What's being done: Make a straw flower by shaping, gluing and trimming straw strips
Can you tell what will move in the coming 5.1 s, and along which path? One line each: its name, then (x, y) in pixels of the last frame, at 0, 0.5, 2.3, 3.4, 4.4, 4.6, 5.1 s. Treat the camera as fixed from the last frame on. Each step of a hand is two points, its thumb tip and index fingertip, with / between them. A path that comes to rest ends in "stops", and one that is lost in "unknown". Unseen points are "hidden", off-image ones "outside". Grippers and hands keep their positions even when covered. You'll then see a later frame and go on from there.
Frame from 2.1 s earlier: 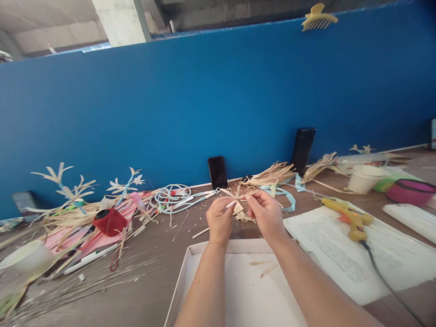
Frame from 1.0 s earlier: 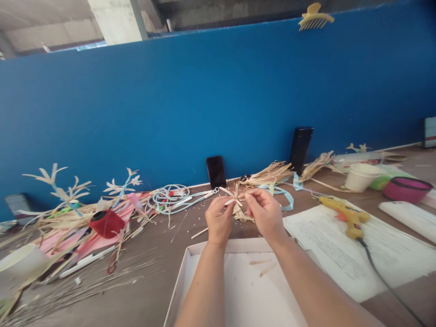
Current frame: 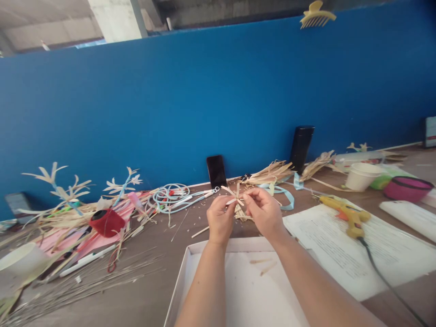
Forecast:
straw flower: (236, 199) (236, 199) (233, 202) (227, 198) (222, 196) stops
yellow hot glue gun: (348, 214) (348, 214) (365, 206) hidden (268, 191) (261, 198) (255, 202)
left hand: (236, 200)/(238, 199) (238, 201)/(238, 202) (237, 203)/(236, 206) (231, 200)/(231, 203) (225, 197)/(225, 201) stops
right hand: (245, 195)/(246, 196) (247, 193)/(246, 196) (352, 213)/(365, 219) unknown

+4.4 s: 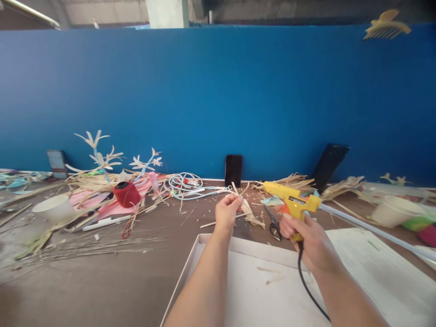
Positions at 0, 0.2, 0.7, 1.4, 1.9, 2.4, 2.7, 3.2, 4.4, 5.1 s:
yellow hot glue gun: (293, 201) (284, 206) (277, 208) (274, 208) (275, 208) (274, 208) (274, 209) (275, 208) (274, 209) (295, 202)
right hand: (284, 214)/(278, 209) (278, 218)/(271, 215) (271, 218)/(266, 217) (270, 218)/(266, 220) (271, 217)/(267, 221) (270, 218)/(271, 227) (271, 217)/(268, 224) (270, 218)/(272, 229) (271, 218)/(271, 229) (286, 212)/(282, 209)

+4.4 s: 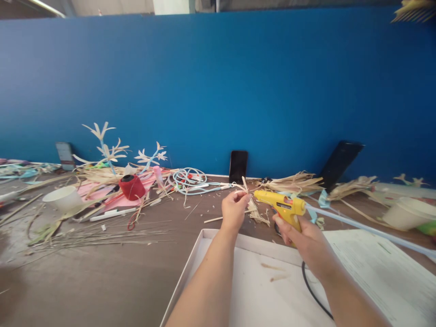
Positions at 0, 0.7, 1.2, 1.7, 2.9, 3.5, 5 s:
yellow hot glue gun: (283, 206) (306, 200) (384, 245) hidden (383, 251) stops
right hand: (278, 215)/(278, 226) (295, 211)/(290, 207) (372, 247)/(377, 240) unknown

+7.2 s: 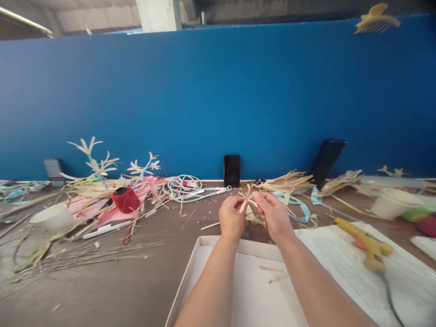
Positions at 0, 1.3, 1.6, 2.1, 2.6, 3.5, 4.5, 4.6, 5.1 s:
straw flower: (247, 200) (249, 200) (249, 200) (244, 198) (247, 197) (246, 198) (254, 205) stops
left hand: (246, 202)/(246, 201) (251, 202)/(249, 203) (250, 202)/(249, 203) (246, 200)/(245, 200) (250, 201)/(244, 195) (249, 200)/(248, 201) (257, 207)/(254, 209) stops
right hand: (255, 194)/(254, 197) (255, 195)/(256, 197) (256, 196)/(257, 199) (248, 206)/(245, 200) (249, 203)/(245, 203) (247, 204)/(244, 204) (261, 192)/(259, 198) stops

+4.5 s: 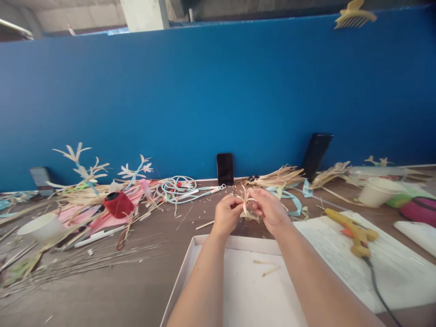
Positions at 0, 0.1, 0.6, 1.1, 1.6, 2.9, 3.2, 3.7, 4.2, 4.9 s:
right hand: (251, 189)/(250, 195) (250, 191)/(251, 195) (251, 192)/(252, 196) (252, 196)/(253, 194) (265, 184)/(265, 184) (249, 197)/(252, 202) (249, 197)/(250, 202) (252, 189)/(247, 194) (250, 194)/(248, 197) (250, 192)/(248, 197)

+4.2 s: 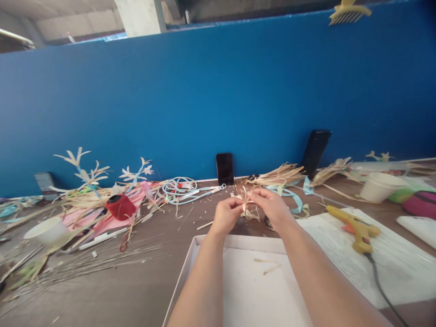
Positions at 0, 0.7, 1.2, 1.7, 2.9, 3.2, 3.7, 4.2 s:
straw flower: (245, 203) (245, 202) (240, 199) (236, 197) (250, 208) (245, 201) (242, 200) (232, 193)
left hand: (250, 205)/(247, 206) (248, 204)/(246, 206) (241, 200)/(240, 199) (239, 198)/(238, 199) (254, 210)/(253, 211) (248, 204)/(248, 206) (245, 202)/(245, 202) (232, 195)/(233, 194)
right hand: (249, 193)/(247, 196) (249, 191)/(248, 196) (247, 190)/(246, 200) (242, 197)/(245, 205) (250, 196)/(252, 201) (254, 185)/(249, 191) (248, 193)/(251, 200) (252, 188)/(252, 185)

